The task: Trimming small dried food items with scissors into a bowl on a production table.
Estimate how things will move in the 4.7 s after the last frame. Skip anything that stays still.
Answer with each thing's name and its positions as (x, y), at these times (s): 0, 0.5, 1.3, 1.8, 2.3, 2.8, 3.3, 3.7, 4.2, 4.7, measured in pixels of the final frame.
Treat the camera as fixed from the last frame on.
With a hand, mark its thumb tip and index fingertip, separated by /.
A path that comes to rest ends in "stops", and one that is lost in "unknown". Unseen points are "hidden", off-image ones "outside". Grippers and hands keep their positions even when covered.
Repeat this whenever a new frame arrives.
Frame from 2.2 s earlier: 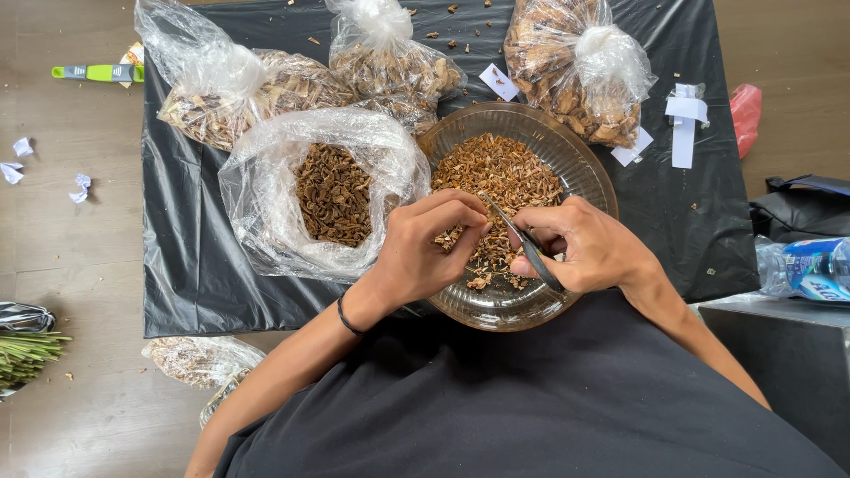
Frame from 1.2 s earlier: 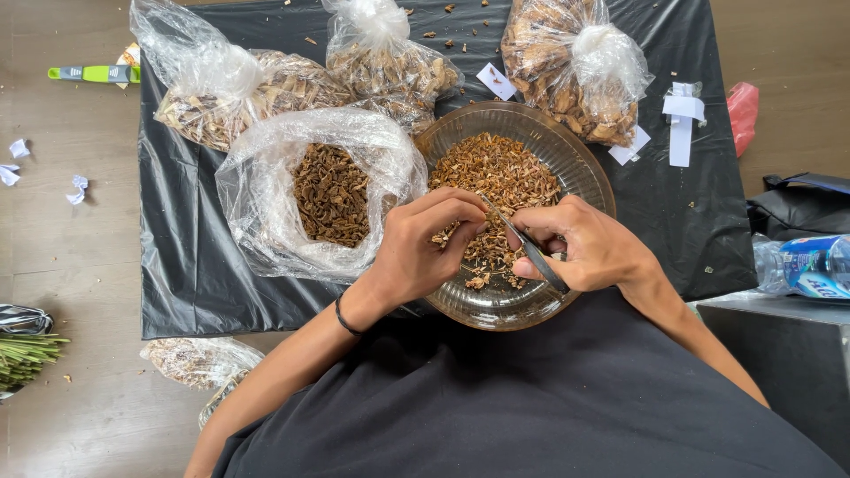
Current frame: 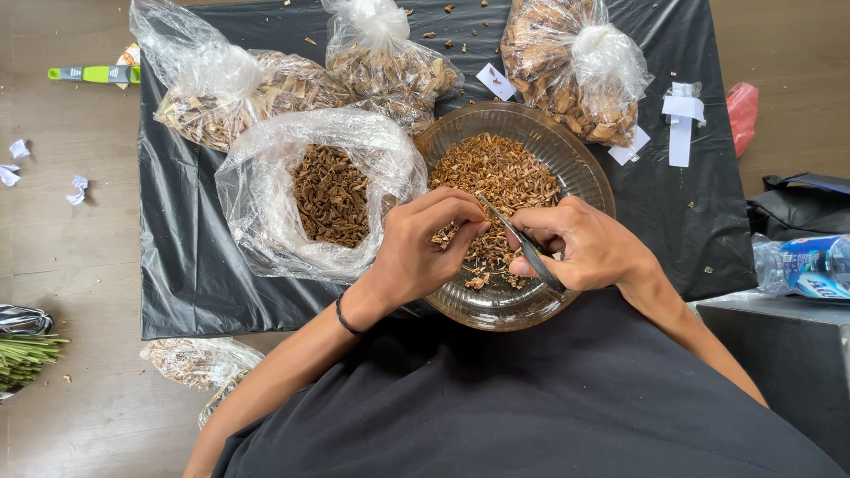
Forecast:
black-handled scissors: (526, 244) (527, 247) (528, 244) (524, 247) (522, 244) (529, 249) (528, 250) (525, 245) (533, 221) (521, 207)
small dried food piece: (487, 219) (488, 222) (484, 212) (493, 224) (485, 220) (492, 222) (489, 224) (487, 222) (476, 202) (470, 186)
left hand: (481, 218)/(488, 224) (480, 223)/(490, 231) (479, 217)/(478, 222) (485, 226)/(485, 237) (479, 220)/(480, 230) (478, 220)/(489, 231) (475, 220)/(489, 230) (476, 219)/(486, 226) (468, 197)/(478, 205) (465, 185)/(473, 188)
right hand: (513, 265)/(520, 255) (515, 270)/(522, 262) (515, 265)/(522, 256) (508, 270)/(510, 254) (509, 265)/(514, 257) (514, 270)/(524, 265) (514, 274)/(523, 264) (514, 267)/(521, 260) (522, 240)/(516, 232) (506, 225)/(503, 212)

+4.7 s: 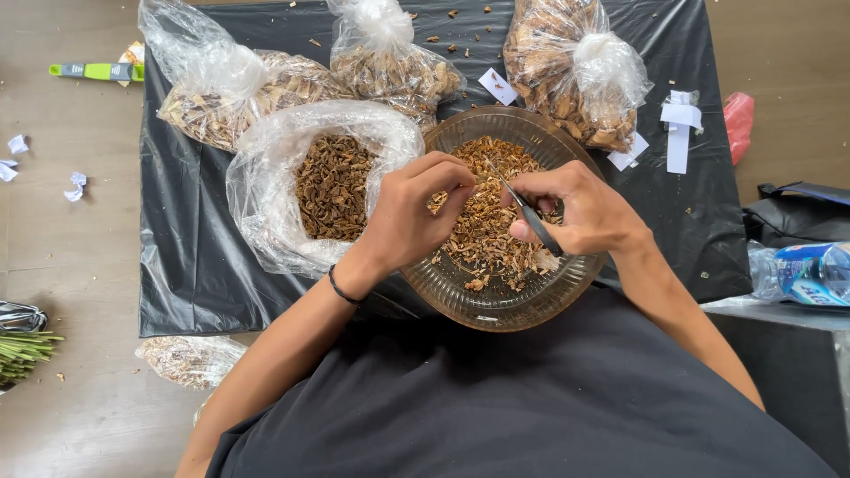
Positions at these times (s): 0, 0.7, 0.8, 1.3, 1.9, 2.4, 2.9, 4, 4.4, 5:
left hand: (470, 185)/(478, 189) (466, 194)/(482, 193) (468, 196)/(483, 193) (453, 212)/(463, 206) (448, 209)/(472, 203) (464, 196)/(476, 180) (468, 199)/(479, 183) (472, 190)/(467, 194) stops
right hand: (510, 226)/(507, 213) (508, 240)/(522, 229) (506, 237)/(518, 227) (507, 233)/(521, 222) (509, 233)/(522, 220) (508, 236)/(515, 222) (509, 243)/(515, 231) stops

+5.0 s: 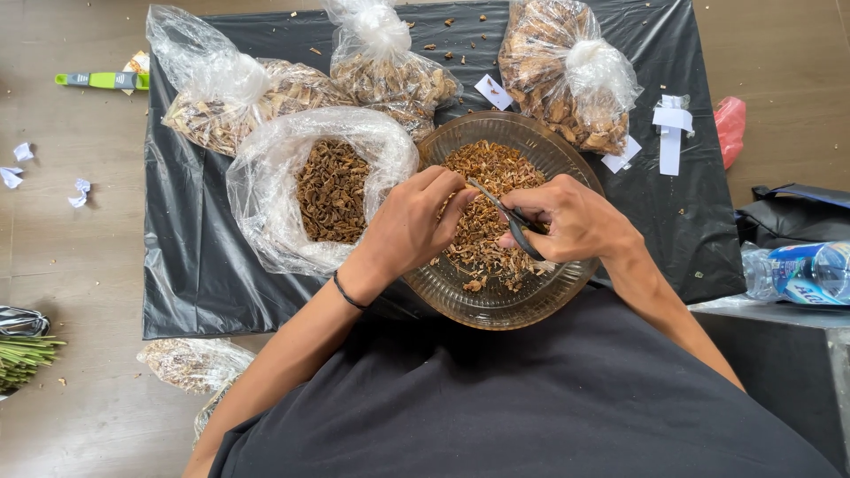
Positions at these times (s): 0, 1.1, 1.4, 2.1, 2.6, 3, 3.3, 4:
left hand: (468, 195)/(468, 194) (462, 201)/(476, 211) (460, 198)/(475, 203) (462, 199)/(476, 203) (466, 202)/(481, 211) (462, 196)/(472, 214) (462, 196)/(481, 204) (459, 183)/(467, 195)

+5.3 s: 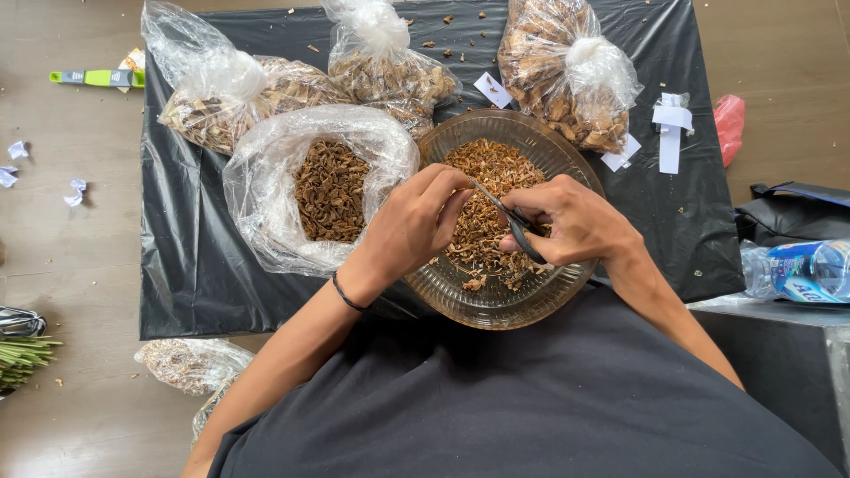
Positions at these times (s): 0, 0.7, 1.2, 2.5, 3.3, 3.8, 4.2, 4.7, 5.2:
left hand: (469, 193)/(473, 188) (465, 194)/(469, 194) (468, 199)/(469, 201) (467, 198)/(465, 208) (473, 199)/(470, 204) (475, 199)/(480, 205) stops

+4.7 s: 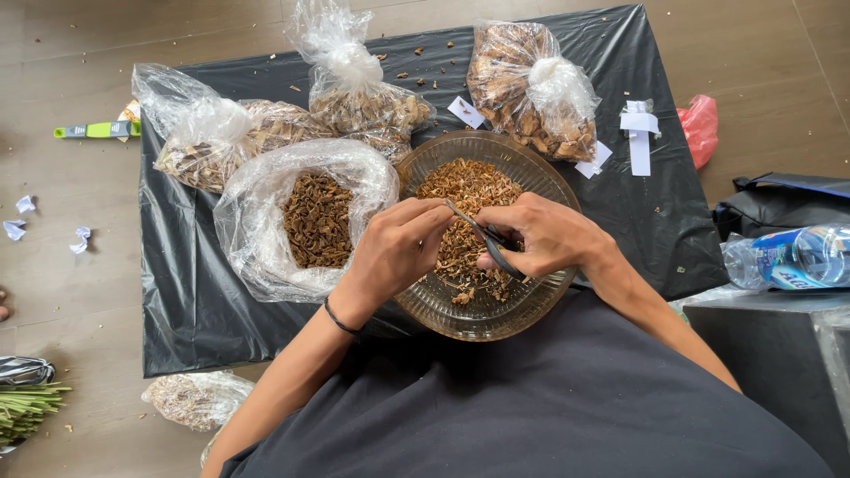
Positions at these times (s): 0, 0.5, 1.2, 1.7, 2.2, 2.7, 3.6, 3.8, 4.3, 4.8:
black-handled scissors: (487, 238) (485, 236) (492, 244) (491, 243) (489, 241) (490, 241) (492, 211) stops
left hand: (448, 215)/(460, 220) (444, 217)/(456, 223) (449, 219)/(457, 223) (449, 220)/(453, 226) (446, 217)/(450, 223) (446, 220)/(449, 225) (388, 207)/(390, 199) (315, 230)/(318, 224) (275, 224)/(299, 232) (331, 213)/(335, 209)
right hand: (478, 257)/(482, 244) (477, 256)/(478, 240) (478, 266)/(483, 252) (481, 264)/(479, 249) (481, 260)/(479, 247) (486, 255)/(476, 244) (480, 235)/(480, 215) (484, 232)/(486, 209) stops

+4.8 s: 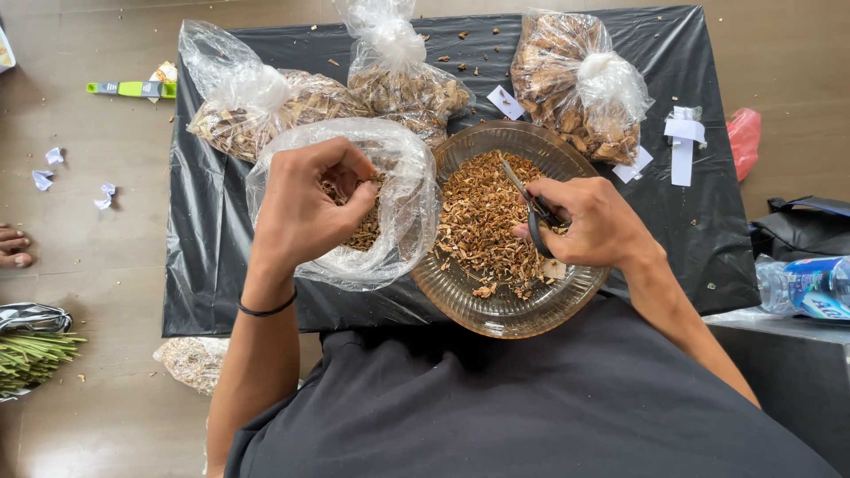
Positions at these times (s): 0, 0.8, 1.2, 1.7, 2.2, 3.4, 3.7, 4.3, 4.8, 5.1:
black-handled scissors: (533, 206) (542, 221) (542, 233) (536, 228) (535, 226) (537, 231) stops
small dried food piece: (377, 181) (456, 186) (505, 187) (500, 189) (498, 190) (507, 195) (507, 201) stops
left hand: (370, 191)/(375, 187) (448, 189)/(466, 186) (489, 196)/(511, 194) (485, 195)/(507, 194) (488, 191)/(501, 192) (492, 202)/(504, 209) (499, 210)/(505, 217) stops
right hand: (520, 229)/(524, 206) (524, 246)/(519, 224) (526, 254)/(516, 233) (523, 247)/(521, 232) (523, 243)/(523, 230) (527, 250)/(526, 237) stops

